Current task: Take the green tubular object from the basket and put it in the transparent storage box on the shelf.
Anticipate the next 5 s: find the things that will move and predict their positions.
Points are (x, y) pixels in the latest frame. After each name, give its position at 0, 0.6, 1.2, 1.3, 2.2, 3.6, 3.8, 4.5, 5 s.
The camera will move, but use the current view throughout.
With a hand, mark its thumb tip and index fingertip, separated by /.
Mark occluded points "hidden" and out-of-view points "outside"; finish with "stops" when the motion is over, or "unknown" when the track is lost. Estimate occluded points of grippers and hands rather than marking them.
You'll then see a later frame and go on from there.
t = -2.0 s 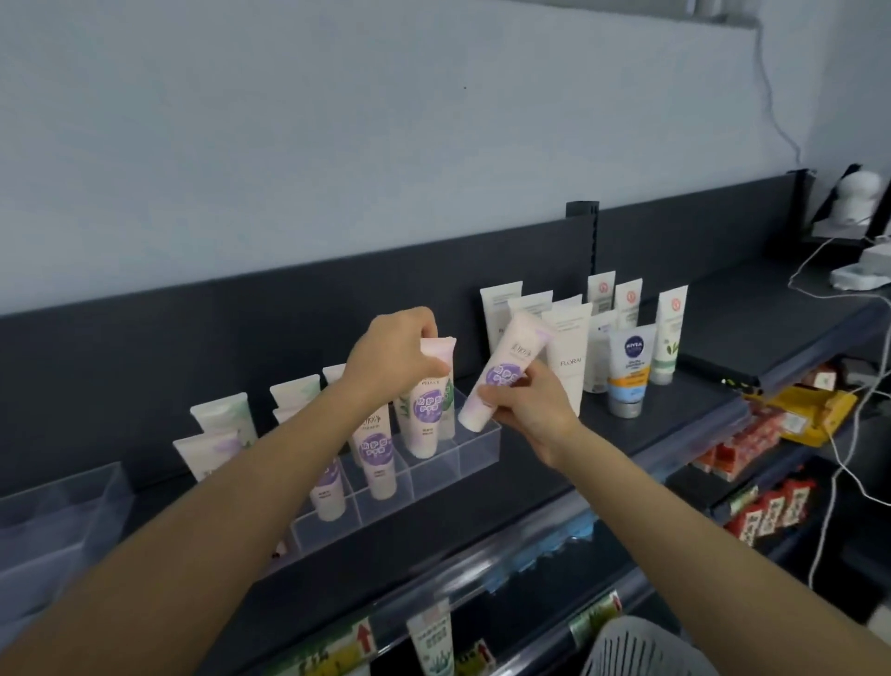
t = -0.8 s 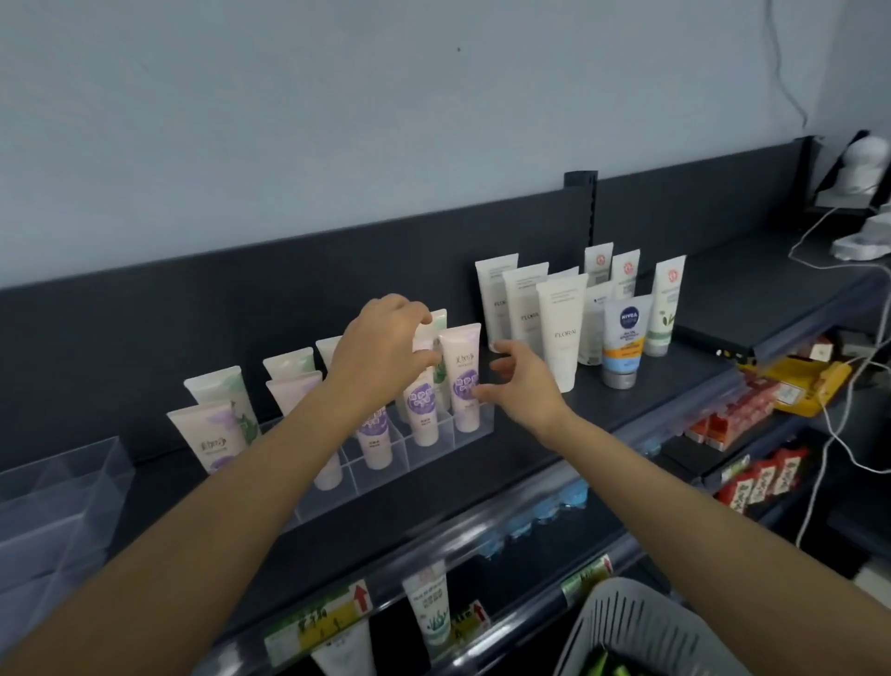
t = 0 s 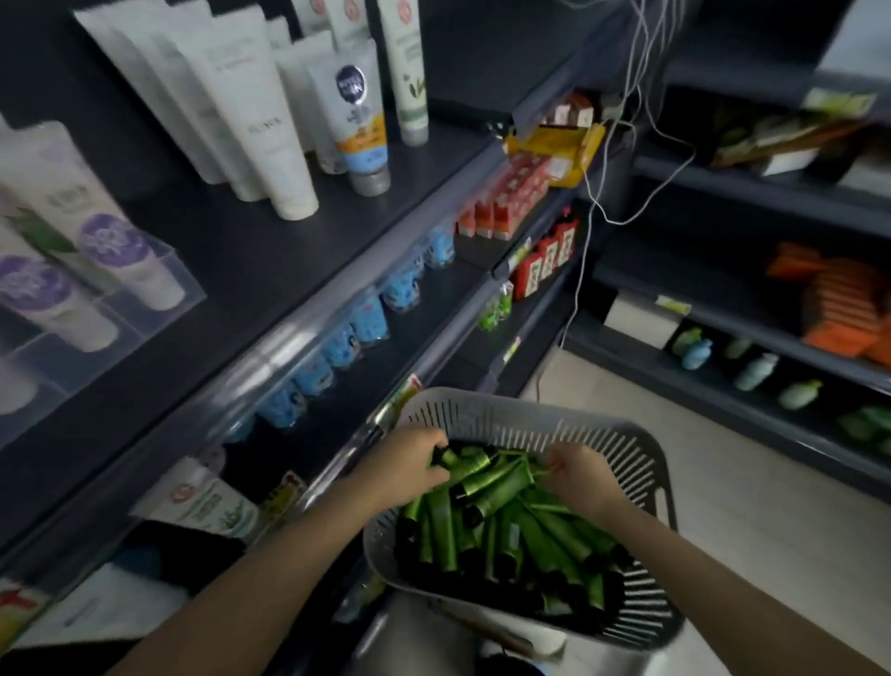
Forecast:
green tube with black cap: hidden hidden (507, 492) (503, 488) (96, 445) outside outside outside outside
green tube with black cap: hidden hidden (562, 539) (566, 534) (103, 440) outside outside outside outside
left hand: (449, 470)/(446, 441) (517, 511)/(504, 500) (508, 518)/(503, 507) (499, 517)/(497, 499) (7, 552)/outside outside outside outside (287, 523)/(275, 478)
right hand: (544, 481)/(543, 477) (588, 528)/(572, 512) (582, 524)/(569, 507) (570, 526)/(563, 509) outside outside outside outside (356, 476)/(359, 448)

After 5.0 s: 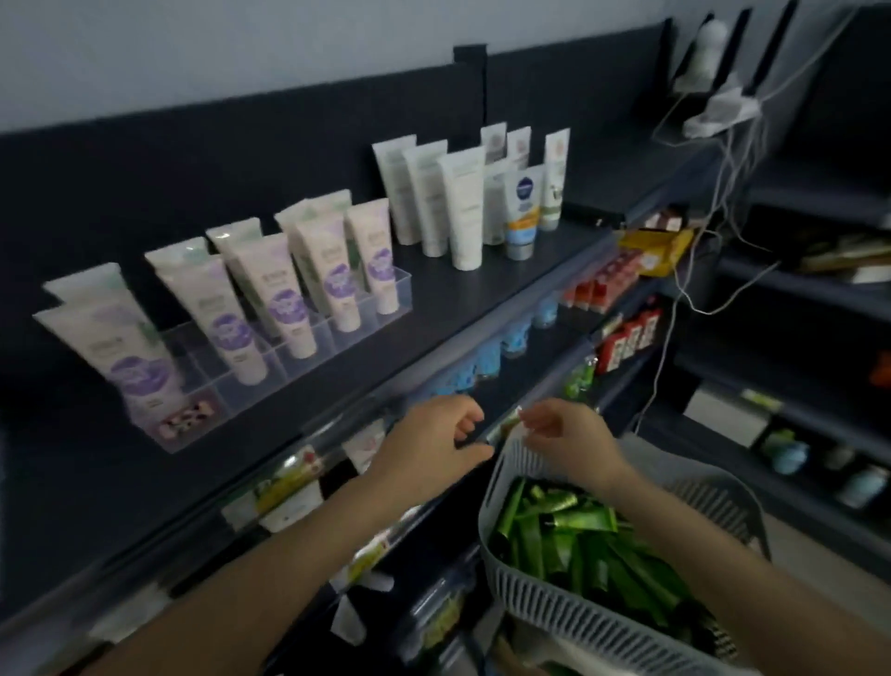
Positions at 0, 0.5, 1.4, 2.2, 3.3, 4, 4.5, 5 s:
green tube with black cap: hidden hidden (571, 551) (393, 370) outside outside stops
green tube with black cap: hidden hidden (642, 568) (431, 377) outside outside stops
left hand: (491, 448)/(481, 421) (569, 519)/(560, 519) (579, 566)/(572, 551) (420, 389)/(411, 345) outside outside (166, 372)/(145, 328) (551, 472)/(545, 453)
right hand: (522, 441)/(523, 424) (678, 581)/(681, 590) (637, 572)/(662, 580) (414, 372)/(418, 362) outside outside (234, 352)/(238, 314) (613, 501)/(619, 495)

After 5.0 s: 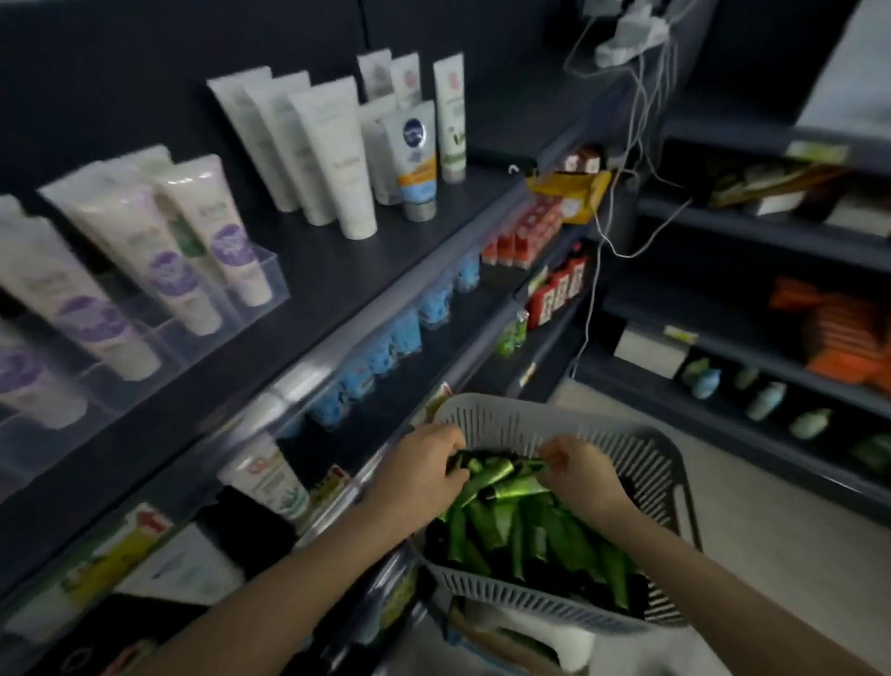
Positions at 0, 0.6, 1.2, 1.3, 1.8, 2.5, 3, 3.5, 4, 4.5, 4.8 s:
green tube with black cap: hidden hidden (497, 541) (497, 534) (483, 419) outside outside outside outside outside outside
green tube with black cap: hidden hidden (561, 540) (561, 534) (525, 426) outside outside outside outside outside outside
left hand: (469, 468)/(462, 446) (527, 525)/(514, 530) (507, 553)/(498, 536) (506, 552)/(497, 536) (496, 454)/(493, 430) outside outside outside outside outside outside
right hand: (539, 481)/(546, 473) (593, 541)/(593, 551) (546, 535)/(552, 538) (543, 535)/(550, 538) (518, 418)/(518, 423) outside outside outside outside outside outside

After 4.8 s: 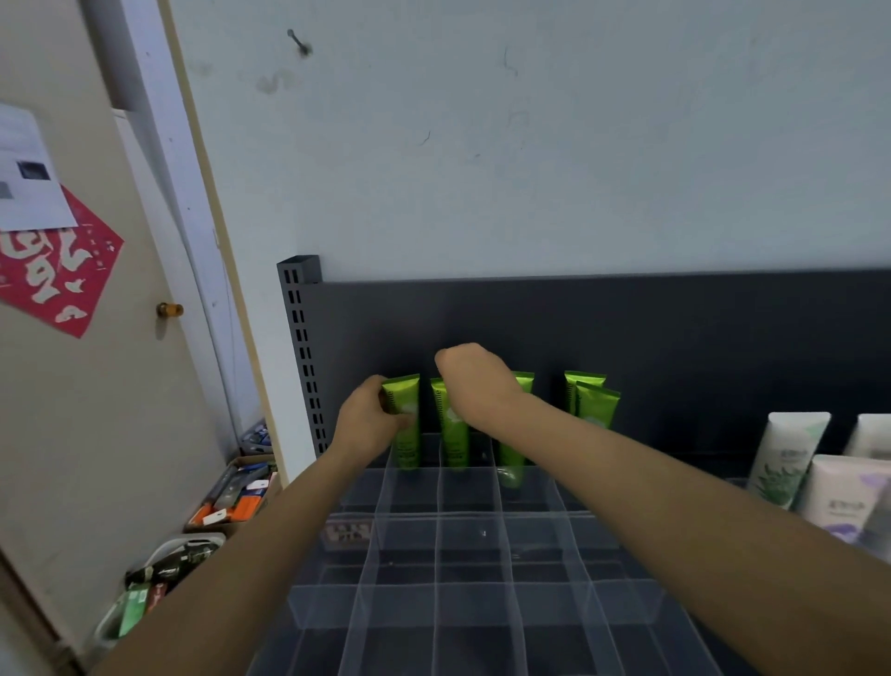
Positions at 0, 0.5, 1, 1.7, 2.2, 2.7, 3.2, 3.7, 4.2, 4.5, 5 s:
green tube with black cap: hidden hidden hidden hidden hidden hidden outside outside outside (840, 589) (422, 418)
green tube with black cap: hidden hidden hidden hidden hidden hidden outside outside outside outside (535, 418)
left hand: (414, 416)/(400, 394) (422, 399)/(387, 357) (824, 493)/(760, 415) outside outside outside outside outside outside (859, 597)/(831, 571) (438, 417)/(426, 403)
right hand: (478, 380)/(458, 388) (458, 399)/(475, 355) outside outside outside outside outside outside outside outside (518, 423)/(525, 418)

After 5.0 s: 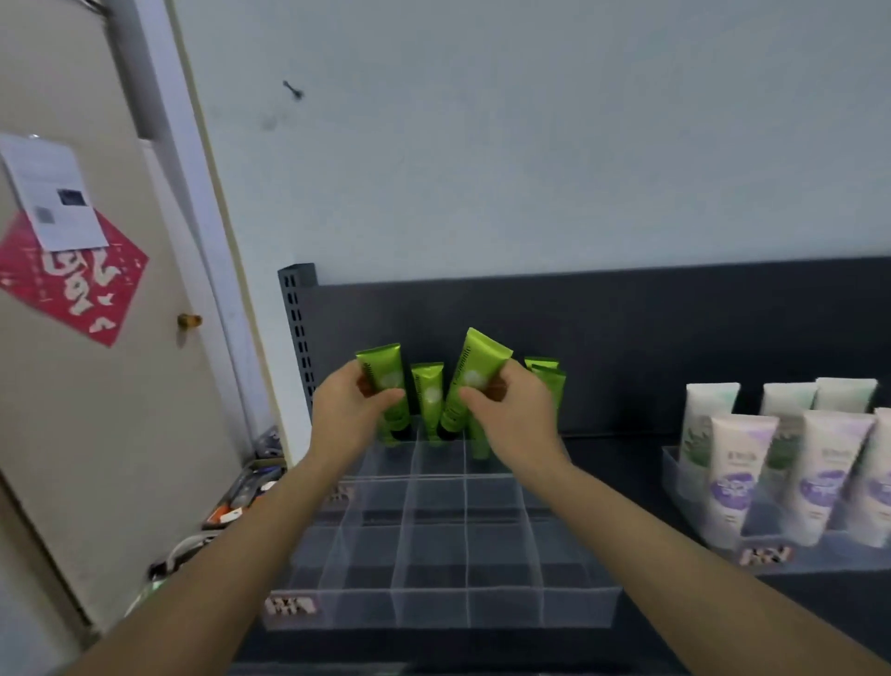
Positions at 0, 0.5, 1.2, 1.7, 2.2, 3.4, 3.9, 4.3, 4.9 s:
green tube with black cap: (388, 389) (381, 401) (381, 415) stops
green tube with black cap: (471, 382) (434, 400) (441, 412) stops
left hand: (403, 389)/(393, 378) (393, 406)/(378, 404) (406, 402)/(372, 364) (742, 509)/(709, 451) outside outside outside outside outside
right hand: (463, 390)/(469, 386) (434, 406)/(445, 407) (463, 419)/(479, 409) (786, 505)/(791, 476) outside outside outside outside outside

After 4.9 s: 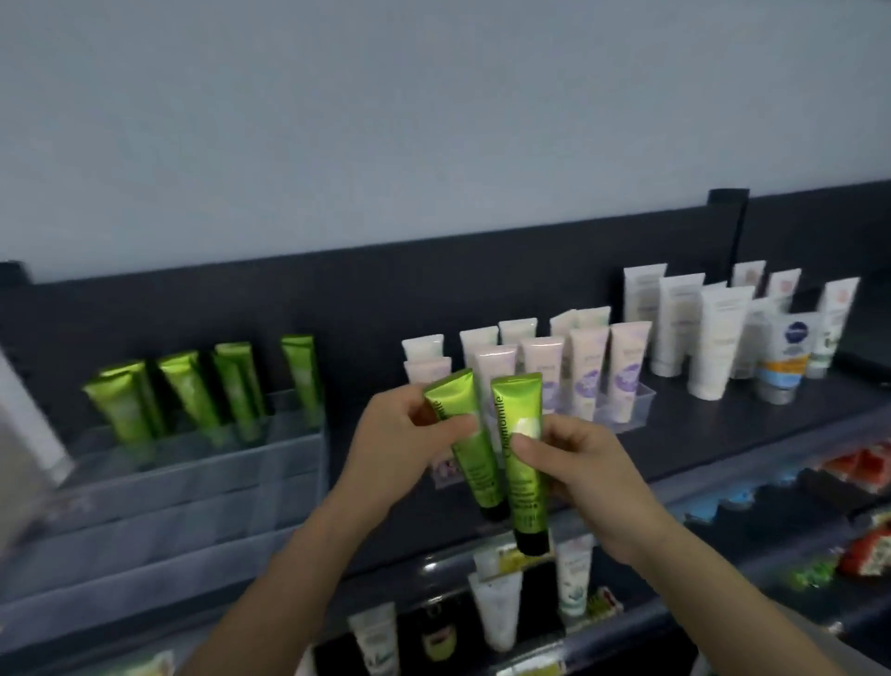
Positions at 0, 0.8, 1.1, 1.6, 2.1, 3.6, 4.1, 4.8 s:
green tube with black cap: (471, 442) (6, 393) (30, 403) (22, 409) (22, 409) hidden hidden hidden
green tube with black cap: (522, 459) (78, 383) (20, 373) (10, 395) (41, 429) hidden hidden hidden
left hand: (474, 422)/(468, 416) (20, 373)/(1, 377) (48, 391)/(33, 393) (18, 407)/(21, 398) outside (632, 514)/(623, 467) outside/(809, 654) outside
right hand: (512, 441)/(513, 453) (68, 367)/(80, 367) (11, 358)/(30, 347) (9, 379)/(19, 366) (45, 403)/(48, 396) (684, 519)/(691, 492) outside outside

